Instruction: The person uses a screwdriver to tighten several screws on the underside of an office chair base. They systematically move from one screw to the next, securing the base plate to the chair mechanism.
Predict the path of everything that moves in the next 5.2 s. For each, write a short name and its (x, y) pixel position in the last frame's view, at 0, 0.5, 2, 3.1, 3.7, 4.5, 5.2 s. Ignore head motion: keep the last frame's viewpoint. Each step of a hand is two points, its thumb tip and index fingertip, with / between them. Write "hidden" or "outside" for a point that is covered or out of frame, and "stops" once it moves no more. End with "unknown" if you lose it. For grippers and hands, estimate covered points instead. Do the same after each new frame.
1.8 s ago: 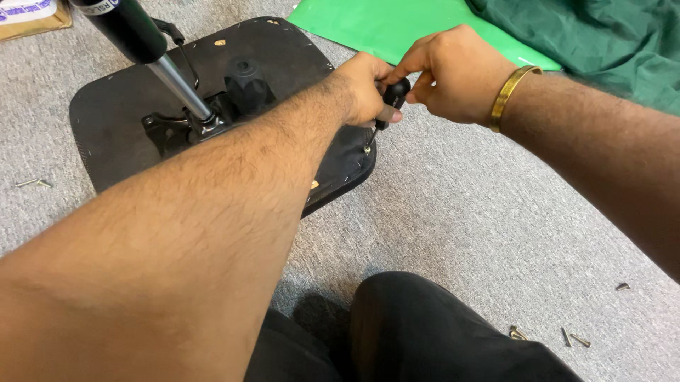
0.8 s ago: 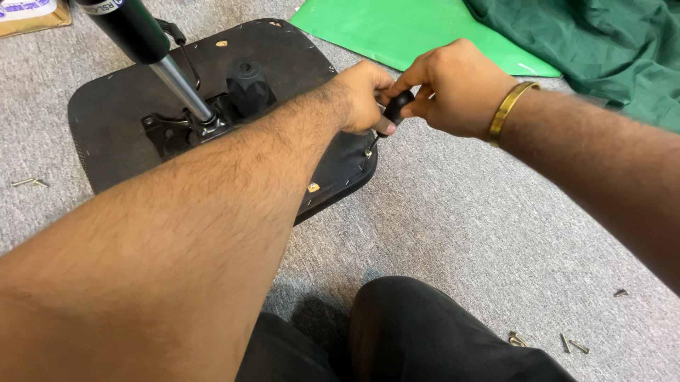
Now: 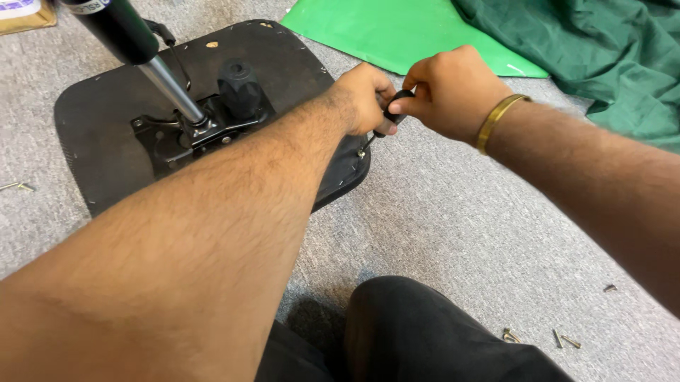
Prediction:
left hand: (396, 136)/(393, 110) (395, 134)/(404, 97) (390, 134)/(400, 107) (390, 137)/(398, 108) stops
right hand: (397, 112)/(405, 89) (407, 105)/(397, 88) (405, 115)/(397, 98) (399, 120)/(405, 100) (403, 127)/(397, 100) (406, 119)/(406, 106) (399, 123)/(405, 102)

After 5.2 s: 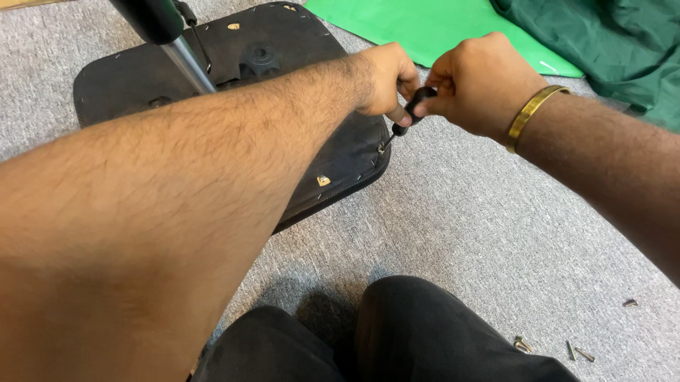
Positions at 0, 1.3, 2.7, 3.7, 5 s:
left hand: (408, 127)/(415, 101) (384, 127)/(386, 111) (254, 221)/(246, 184) (258, 223)/(249, 185) (250, 228)/(248, 185)
right hand: (420, 114)/(427, 93) (427, 99)/(430, 68) (422, 107)/(419, 91) (413, 92)/(431, 86) (418, 97)/(450, 112)

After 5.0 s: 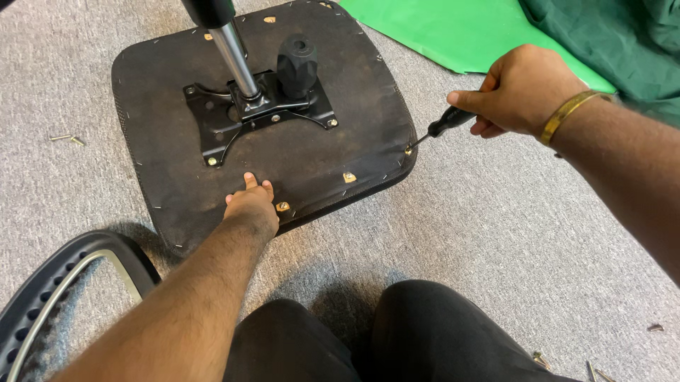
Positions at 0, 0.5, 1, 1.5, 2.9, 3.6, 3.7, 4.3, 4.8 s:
black-handled screwdriver: (444, 123) (441, 137) (439, 127) (457, 146) (494, 205) (496, 176) (478, 176) (425, 147) (367, 115)
black office chair seat with wheeled base: (256, 104) (256, 104) (256, 104) (256, 104) (310, 93) (329, 89) (313, 92) (277, 114) (253, 125)
small brass screw: (409, 150) (408, 152) (407, 153) (406, 154) hidden hidden hidden (230, 330) (230, 330)
left hand: (269, 224)/(268, 179) (271, 222)/(267, 182) (270, 221)/(267, 182) (272, 224)/(267, 182) (406, 167)/(403, 140) (396, 218)/(408, 198) (392, 222)/(401, 201) (259, 230)/(245, 231) (187, 238)/(173, 231)
right hand: (456, 102)/(488, 120) (442, 151)/(473, 138) (436, 116)/(469, 127) (463, 134)/(481, 159) (488, 229)/(499, 232) (490, 195)/(505, 199) (474, 194)/(490, 197) (376, 123)/(387, 116) (370, 138)/(382, 131)

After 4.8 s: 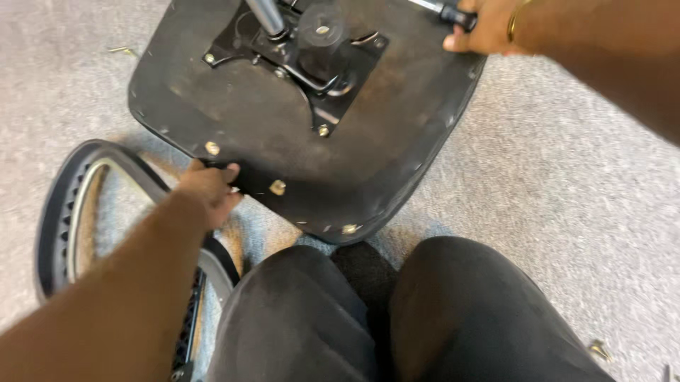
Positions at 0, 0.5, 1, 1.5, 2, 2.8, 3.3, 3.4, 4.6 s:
black-handled screwdriver: (448, 13) (541, 5) (554, 88) (516, 180) (580, 209) outside outside outside (580, 206)
black office chair seat with wheeled base: (287, 45) (311, 45) (339, 54) (345, 96) (344, 69) (420, 119) (396, 134) (392, 135) (387, 141)
left hand: (237, 168)/(227, 159) (244, 173)/(236, 182) (250, 165)/(249, 169) (230, 185)/(218, 183) (300, 232)/(266, 198) (375, 285)/(357, 264) (369, 298)/(347, 271) (365, 299)/(347, 271) (376, 301)/(365, 292)
right hand: (448, 49)/(468, 38) (507, 24)/(518, 26) (520, 121)/(544, 125) (485, 209)/(512, 213) (563, 245)/(577, 247) outside outside outside (545, 235)/(549, 232)

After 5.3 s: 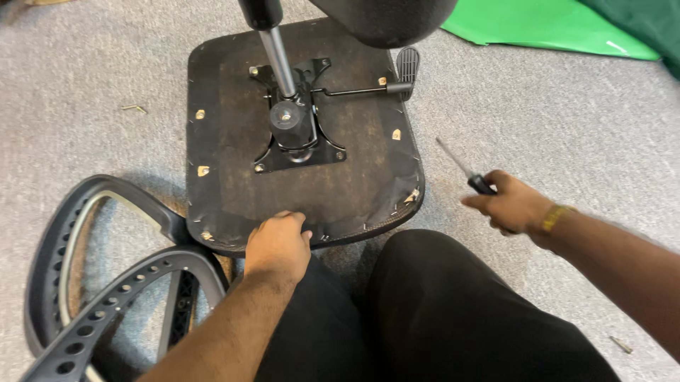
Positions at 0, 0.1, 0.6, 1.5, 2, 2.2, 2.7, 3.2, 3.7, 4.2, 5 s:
black-handled screwdriver: (475, 179) (478, 206) (461, 193) (482, 209) (482, 206) (483, 206) (488, 204) (464, 189) (468, 205) (494, 212) (452, 192)
small brass screw: (411, 197) (411, 197) (404, 186) hidden hidden hidden hidden hidden hidden (408, 180) (410, 188)
left hand: (308, 233)/(301, 227) (331, 222)/(325, 209) (407, 194)/(405, 176) (401, 179)/(406, 180) (397, 189)/(402, 185) (418, 189)/(406, 183) (399, 181)/(404, 181) (399, 190)/(405, 187) (406, 184)/(408, 179) (408, 184)/(412, 166) (324, 229)/(310, 198)
right hand: (461, 204)/(476, 200) (487, 226)/(495, 208) (474, 199)/(482, 198) (495, 217)/(503, 216) (497, 214)/(504, 214) (494, 215)/(503, 213) (501, 213)/(508, 211) (478, 211)/(480, 185) (480, 226)/(478, 198) (514, 230)/(513, 214) (466, 207)/(466, 196)

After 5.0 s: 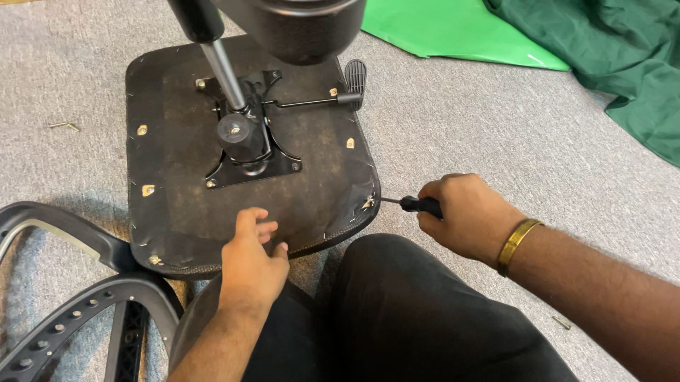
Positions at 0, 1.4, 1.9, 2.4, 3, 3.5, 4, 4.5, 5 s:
black-handled screwdriver: (409, 204) (390, 186) (392, 194) (388, 186) stops
small brass screw: (369, 202) hidden (375, 224) (377, 224) (377, 231) (377, 232) (382, 235) (380, 229) (378, 229)
left hand: (283, 249)/(267, 217) (399, 206)/(389, 186) (391, 216)/(384, 188) (396, 214)/(387, 189) (400, 215)/(388, 184) (404, 216)/(392, 185) (398, 217)/(391, 187) (403, 215)/(391, 195) (404, 219)/(388, 198)
right hand: (422, 218)/(422, 207) (409, 196)/(392, 177) (421, 178)/(401, 180) (405, 194)/(403, 172) (404, 194)/(381, 179) (403, 194)/(409, 178) (409, 196)/(397, 186) (401, 195)/(403, 185) (403, 202)/(398, 182)

